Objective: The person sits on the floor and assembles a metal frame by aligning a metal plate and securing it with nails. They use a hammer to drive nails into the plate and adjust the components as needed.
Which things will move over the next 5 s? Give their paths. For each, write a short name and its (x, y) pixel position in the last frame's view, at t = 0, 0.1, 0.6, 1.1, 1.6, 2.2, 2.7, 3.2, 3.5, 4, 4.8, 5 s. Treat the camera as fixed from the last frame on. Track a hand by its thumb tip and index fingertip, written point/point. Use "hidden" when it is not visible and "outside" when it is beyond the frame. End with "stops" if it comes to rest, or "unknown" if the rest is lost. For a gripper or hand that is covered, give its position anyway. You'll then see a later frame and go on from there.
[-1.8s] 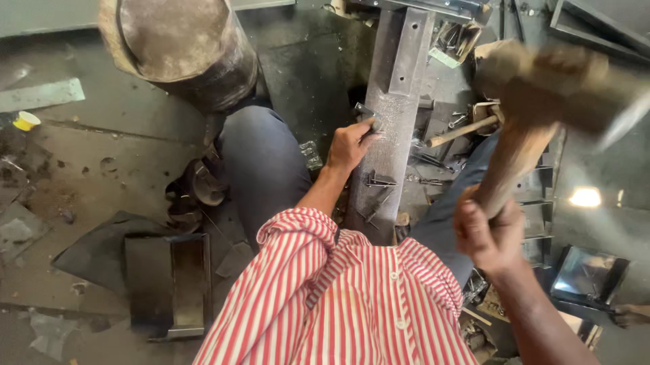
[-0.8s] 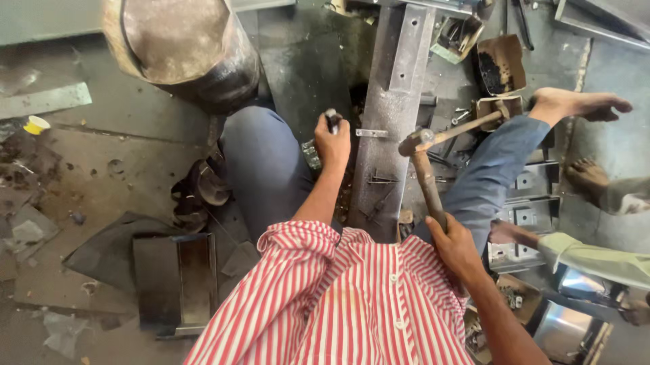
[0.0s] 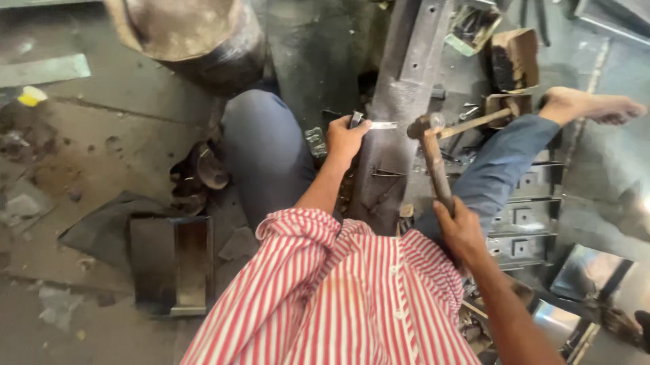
wooden-handled hammer: (435, 165) (435, 183) (431, 193) (423, 198) (420, 191) (429, 191) (435, 183) (436, 183) (434, 180) (448, 174) (476, 129) (475, 87)
short dark metal punch: (355, 120) (364, 133) (326, 100) (323, 84) (321, 70) (348, 96) (366, 89) (372, 75) (368, 76) (390, 87) (383, 97) (386, 100)
small metal hinge plate: (383, 126) (389, 134) (396, 132) stops
left hand: (369, 127)/(363, 131) (375, 135)/(370, 133) (336, 98)/(331, 94) (336, 113)/(336, 115) (331, 74)/(323, 72) (366, 103)/(353, 102) (379, 94)/(359, 95) (381, 81)/(382, 75) (379, 81)/(379, 76) (392, 97)/(395, 78) (392, 104)/(388, 87) (396, 107)/(389, 88)
right hand: (437, 207)/(442, 212) (439, 217)/(444, 217) (437, 235)/(444, 239) (430, 235)/(438, 237) (428, 227)/(434, 231) (436, 232)/(443, 232) (440, 224)/(446, 224) (437, 223)/(440, 226) (437, 222)/(442, 225) (453, 229)/(448, 234) (460, 172)/(464, 166) (464, 166)/(467, 170)

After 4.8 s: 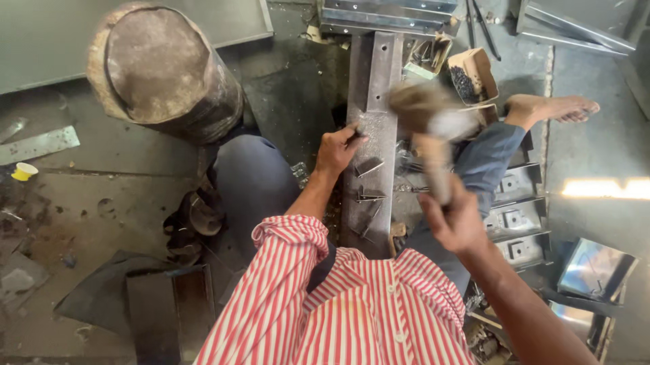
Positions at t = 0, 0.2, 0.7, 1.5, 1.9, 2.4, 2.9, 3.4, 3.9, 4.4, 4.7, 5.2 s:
wooden-handled hammer: (435, 157) (427, 120) (442, 141) (446, 175) (416, 172) (405, 164) (412, 188) (419, 194) stops
small metal hinge plate: (364, 137) (363, 138) (362, 141) (357, 142) (354, 142) (355, 144) (365, 143) (364, 160) (362, 180) (378, 187) (388, 196) (389, 197)
thin pointed metal reamer: (373, 216) (373, 216) (373, 216) (373, 216) (373, 216) (373, 216) (373, 216) (380, 216) (434, 203) (410, 211) (407, 214) (404, 214)
left hand: (364, 140)/(359, 126) (368, 142)/(359, 126) (368, 143)/(360, 134) (374, 148)/(366, 149) (345, 137)/(338, 141) (347, 139)/(339, 142) (352, 147)/(352, 138) (370, 143)/(369, 136) (355, 163)/(369, 168) (373, 169)/(378, 182) (384, 176)/(389, 190) (392, 176)/(392, 189)
right hand: (428, 197)/(432, 190) (433, 190)/(438, 192) (431, 200)/(438, 196) (426, 200)/(423, 193) (420, 210)/(425, 210) (408, 192)/(415, 194) (403, 200)/(402, 203) (373, 210)/(388, 215) (437, 204)/(424, 198) (397, 209)/(394, 196) (390, 212)/(389, 200) (396, 197)/(390, 210)

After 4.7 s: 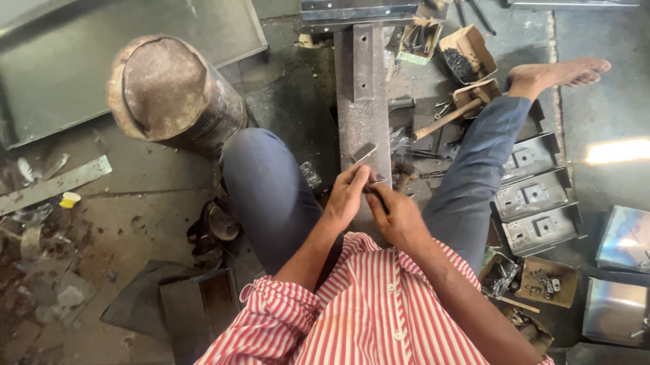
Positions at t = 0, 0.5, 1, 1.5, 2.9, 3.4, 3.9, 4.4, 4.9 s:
small metal hinge plate: (368, 186) (369, 186) (374, 190) (369, 174) (360, 169) (371, 185) (366, 178) (373, 179) (369, 183)
thin pointed metal reamer: (379, 199) (375, 198) (385, 208) (384, 198) (393, 191) (387, 193) (380, 202) (392, 202) (396, 202)
left hand: (361, 166)/(369, 180) (369, 166)/(372, 179) (390, 194)/(372, 191) (390, 177)/(374, 186) (350, 149)/(357, 163) (371, 159)/(379, 165) (384, 173)/(375, 182) (391, 185)/(377, 180) (397, 193)/(373, 190)
right hand: (369, 200)/(368, 189) (373, 185)/(368, 198) (395, 194)/(390, 205) (380, 198)/(384, 197) (387, 208)/(390, 193) (381, 198)/(387, 188) (377, 196)/(374, 194) (402, 194)/(392, 195) (388, 199)/(389, 211)

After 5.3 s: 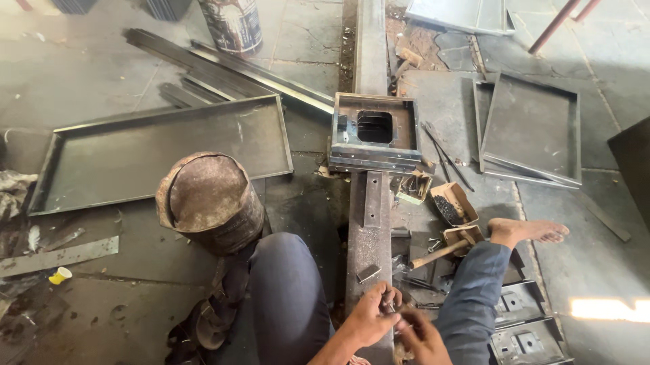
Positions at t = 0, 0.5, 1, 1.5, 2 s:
small metal hinge plate: (387, 305) (370, 285) (371, 283) (373, 281) (386, 294)
thin pointed metal reamer: (403, 322) (404, 304) (389, 301) (398, 309) (406, 315)
left hand: (400, 318)/(387, 306) (363, 270)/(373, 272) (387, 276)/(392, 286) (389, 278)/(388, 284) (402, 300)/(384, 293)
right hand: (402, 325)/(399, 314) (406, 317)/(398, 301) (385, 307)/(390, 304) (385, 303)/(381, 297) (399, 293)/(385, 298)

